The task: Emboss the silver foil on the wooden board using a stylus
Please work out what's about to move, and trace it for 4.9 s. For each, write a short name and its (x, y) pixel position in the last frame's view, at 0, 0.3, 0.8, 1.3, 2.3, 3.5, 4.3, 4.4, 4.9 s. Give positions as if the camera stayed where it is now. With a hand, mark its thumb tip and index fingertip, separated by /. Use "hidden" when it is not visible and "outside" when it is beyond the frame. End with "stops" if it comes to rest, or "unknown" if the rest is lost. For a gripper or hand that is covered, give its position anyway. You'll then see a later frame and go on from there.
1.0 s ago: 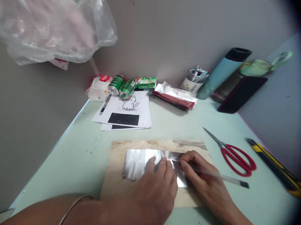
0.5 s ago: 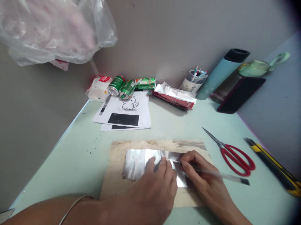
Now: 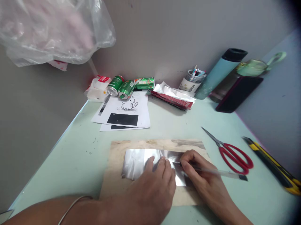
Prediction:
left hand: (171, 193)/(173, 170) (171, 193)/(173, 171) (171, 194)/(174, 170) (171, 193)/(173, 170) (171, 194)/(172, 173) (171, 192)/(172, 173) (171, 195)/(171, 173) (172, 200)/(171, 173) (170, 208)/(170, 173)

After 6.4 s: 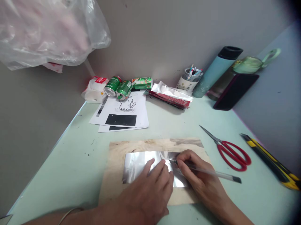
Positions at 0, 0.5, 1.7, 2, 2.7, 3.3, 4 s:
silver foil sheet: (155, 164) (155, 164) (155, 164) (155, 164) (155, 164) (166, 174) (175, 181)
clear stylus pen with black tip: (205, 171) (206, 169) (206, 169) (206, 170) (210, 166) (207, 163) (260, 189)
left hand: (173, 206)/(172, 174) (174, 205)/(172, 173) (174, 205)/(172, 175) (174, 203)/(172, 174) (173, 206)/(173, 174) (174, 211)/(174, 178) (139, 161)/(128, 126)
right hand: (180, 160)/(181, 168) (181, 159)/(183, 168) (180, 159)/(182, 168) (179, 159)/(181, 168) (182, 156)/(184, 165) (190, 157)/(190, 146) (228, 169)/(213, 160)

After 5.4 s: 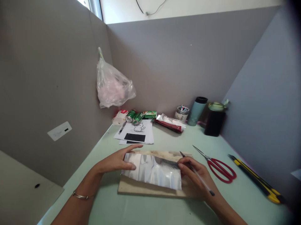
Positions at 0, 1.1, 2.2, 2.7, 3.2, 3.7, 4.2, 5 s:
silver foil sheet: (153, 171) (158, 174) (155, 173) (159, 172) (159, 171) (155, 169) stops
clear stylus pen with black tip: (197, 173) (185, 172) (178, 182) (186, 171) (188, 172) (213, 159) (202, 163) (186, 169)
left hand: (136, 169)/(142, 146) (157, 180)/(160, 181) unknown
right hand: (179, 163)/(180, 167) (176, 168)/(175, 162) (171, 182)/(163, 176) (179, 169)/(173, 163) (177, 170)/(175, 159) (202, 155)/(197, 154) unknown

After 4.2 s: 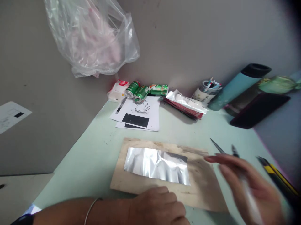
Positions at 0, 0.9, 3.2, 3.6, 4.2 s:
clear stylus pen with black tip: (230, 178) (199, 176) hidden hidden (200, 191)
left hand: outside/(180, 224) (187, 215)/(186, 203) (176, 199)/(182, 186) stops

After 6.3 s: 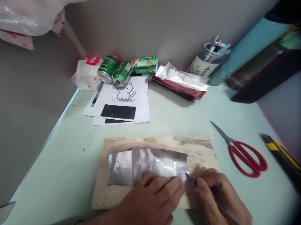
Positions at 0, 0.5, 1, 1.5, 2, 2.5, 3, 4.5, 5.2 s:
clear stylus pen with black tip: (215, 200) (217, 202) (218, 204) (218, 205) (218, 205) (219, 206) (218, 207) (262, 207) (229, 209)
left hand: (174, 212)/(182, 187) (174, 212)/(183, 184) (175, 212)/(183, 185) (176, 211)/(183, 184) (175, 212)/(184, 185) (175, 210)/(183, 185) (174, 208)/(183, 185) (174, 203)/(183, 186) (181, 212)/(189, 184)
right hand: (199, 178)/(203, 192) (200, 178)/(205, 194) (200, 180)/(205, 194) (199, 180)/(205, 195) (200, 179)/(205, 193) (201, 181)/(207, 197) (199, 181)/(205, 198) (225, 175)/(232, 194) (204, 182)/(212, 197)

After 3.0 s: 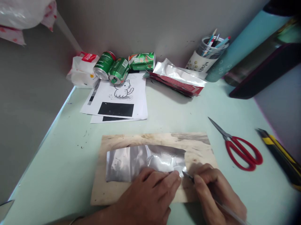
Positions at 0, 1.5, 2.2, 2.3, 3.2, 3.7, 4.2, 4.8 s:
clear stylus pen with black tip: (214, 199) (256, 198) (225, 201) (224, 200) (218, 199) stops
left hand: (172, 202)/(181, 179) (171, 197)/(181, 181) (178, 205)/(186, 178) (179, 205)/(186, 178) (181, 198)/(186, 177) (183, 201)/(185, 177) (183, 202)/(186, 177) (181, 199)/(185, 177)
right hand: (196, 175)/(202, 191) (221, 169)/(228, 187) (201, 176)/(208, 190) (200, 176)/(207, 190) (199, 175)/(205, 188) stops

